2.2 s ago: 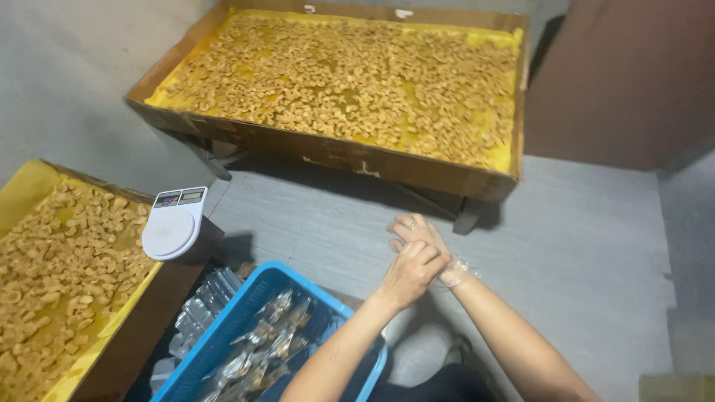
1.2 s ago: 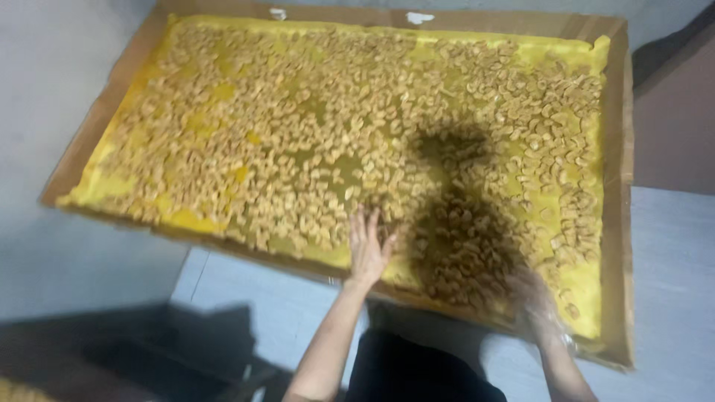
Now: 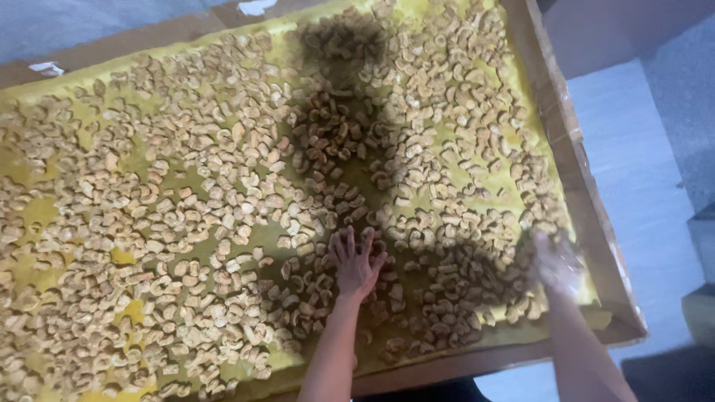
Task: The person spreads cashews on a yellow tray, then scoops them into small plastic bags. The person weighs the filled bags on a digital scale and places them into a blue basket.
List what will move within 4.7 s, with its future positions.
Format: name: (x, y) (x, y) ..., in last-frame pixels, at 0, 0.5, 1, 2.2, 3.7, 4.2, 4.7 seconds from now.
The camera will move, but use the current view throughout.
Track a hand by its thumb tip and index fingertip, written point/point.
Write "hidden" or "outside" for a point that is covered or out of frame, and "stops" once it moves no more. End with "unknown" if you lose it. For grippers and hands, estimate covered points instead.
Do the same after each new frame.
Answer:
pile of golden cashews: (279, 201) (258, 211) (265, 191) (259, 163) (250, 132) (218, 183) (201, 170)
left hand: (382, 254)/(369, 230) (297, 277)/(280, 264) (346, 271)/(329, 252) (372, 164)/(364, 143) (337, 91)/(330, 77) (287, 109)/(277, 93) (254, 123)/(246, 107)
right hand: (539, 230)/(570, 220) (357, 260)/(354, 246) (519, 281)/(539, 275) (499, 101)/(527, 100) outside (303, 98)/(294, 84) (359, 35)/(361, 34)

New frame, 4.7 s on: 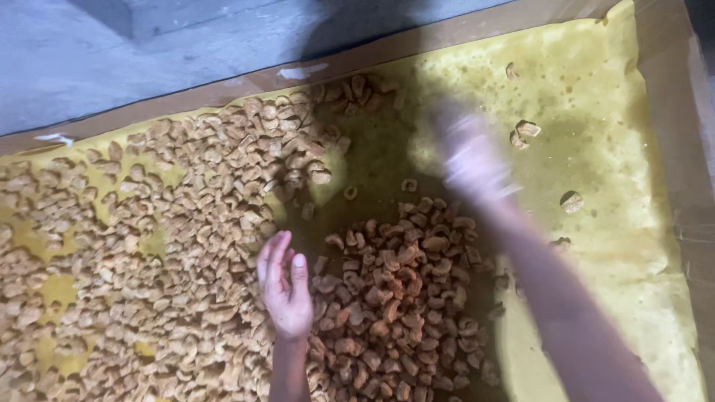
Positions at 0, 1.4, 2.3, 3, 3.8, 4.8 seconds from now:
pile of golden cashews: (229, 268) (238, 314) (221, 316) (158, 351) (200, 327) (143, 353)
left hand: (297, 258)/(287, 234) (320, 313)/(308, 286) (297, 366)/(297, 334) (220, 391)/(223, 357) outside/(274, 384) outside/(213, 390)
right hand: (434, 122)/(434, 114) (458, 265)/(451, 254) (603, 370)/(636, 365) outside/(230, 375) outside outside/(368, 401)

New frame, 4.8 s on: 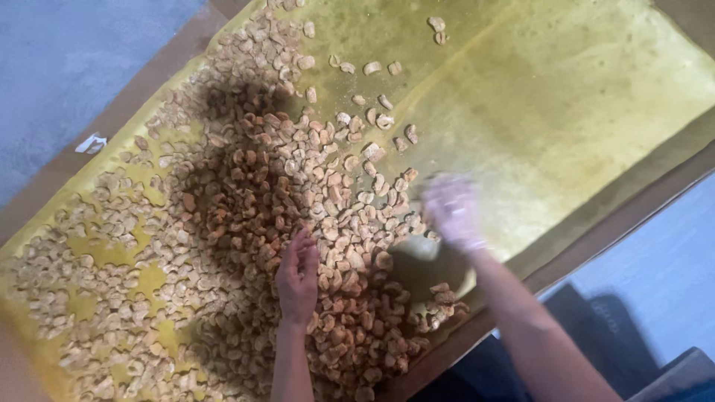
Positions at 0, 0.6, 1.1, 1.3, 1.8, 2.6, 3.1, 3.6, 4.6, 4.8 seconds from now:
pile of golden cashews: (240, 246) (231, 216) (222, 182) (215, 187) (196, 177) (188, 234) (194, 256) (217, 286) (205, 315) (210, 311)
left hand: (313, 250)/(306, 229) (307, 224)/(298, 210) (299, 189)/(292, 179) (292, 190)/(284, 181) (250, 205)/(243, 198) (215, 252)/(206, 246) (199, 294)/(191, 289) (194, 309)/(181, 303) (163, 340)/(159, 320) (178, 323)/(175, 302)
right hand: (432, 199)/(432, 203) (425, 101)/(439, 79) (396, 53)/(399, 28) (371, 65)/(358, 49) (288, 73)/(288, 57) (220, 201)/(211, 191) (255, 139)/(244, 125) (263, 259)/(266, 248) (312, 296)/(293, 289) (348, 304)/(351, 289)

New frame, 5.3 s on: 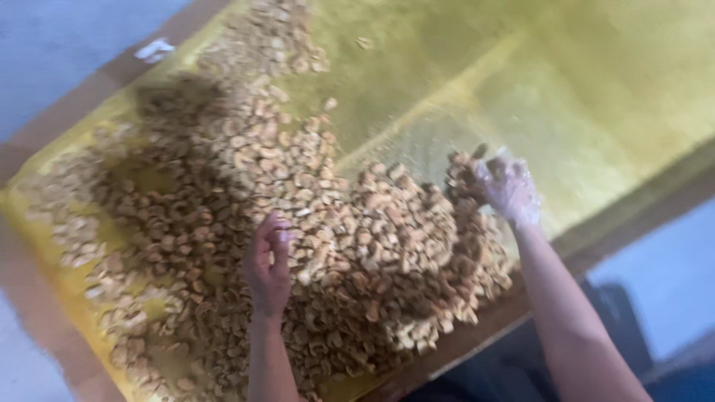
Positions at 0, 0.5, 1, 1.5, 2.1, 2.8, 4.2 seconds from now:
pile of golden cashews: (296, 234) (266, 206) (244, 174) (229, 236) (276, 261) (217, 264) (239, 300)
left hand: (282, 236)/(278, 215) (237, 217)/(235, 202) (225, 211)/(221, 199) (188, 274)/(181, 262) (205, 328)/(197, 318) (189, 313)/(181, 300) (148, 338)/(135, 326)
right hand: (480, 175)/(494, 168) (379, 104)/(392, 86) outside (228, 271)/(223, 258) (303, 59)/(316, 43) (231, 214)/(228, 209) (224, 114)/(225, 100)

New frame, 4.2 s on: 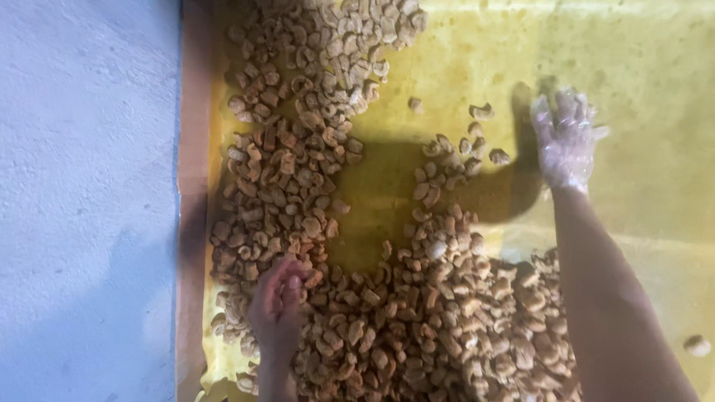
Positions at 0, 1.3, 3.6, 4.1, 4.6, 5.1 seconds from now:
pile of golden cashews: (374, 290) (335, 233) (382, 292) (408, 325) (408, 316) (442, 337)
left hand: (293, 278)/(287, 257) (239, 246)/(237, 229) (239, 214)/(247, 190) (271, 243)/(276, 220) (302, 276)/(308, 253) (341, 346)/(346, 317)
right hand: (525, 113)/(533, 97) (356, 38)/(364, 21) (325, 111)/(310, 105) (289, 312)/(296, 287) (342, 178)/(347, 159) (363, 394)/(365, 350)

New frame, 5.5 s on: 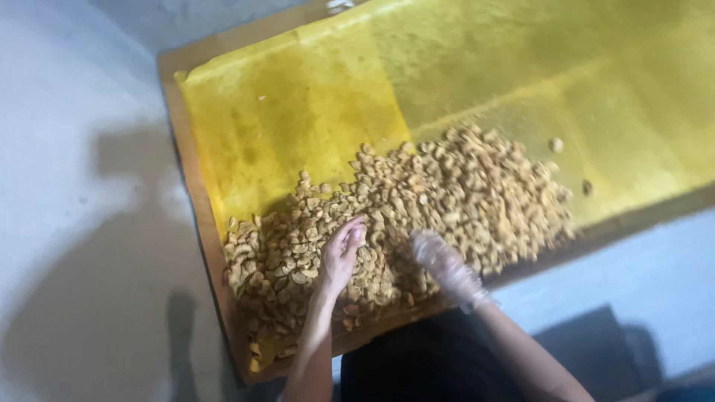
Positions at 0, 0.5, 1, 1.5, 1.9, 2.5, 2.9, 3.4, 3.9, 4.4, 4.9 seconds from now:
left hand: (356, 237)/(361, 225) (444, 290)/(456, 266) (472, 307)/(477, 308) (465, 257)/(463, 250) (588, 322)/(596, 318) outside outside outside outside outside outside
right hand: (436, 235)/(416, 228) (426, 274)/(438, 246) (412, 282)/(422, 245) (488, 285)/(504, 268) outside outside outside outside outside outside outside

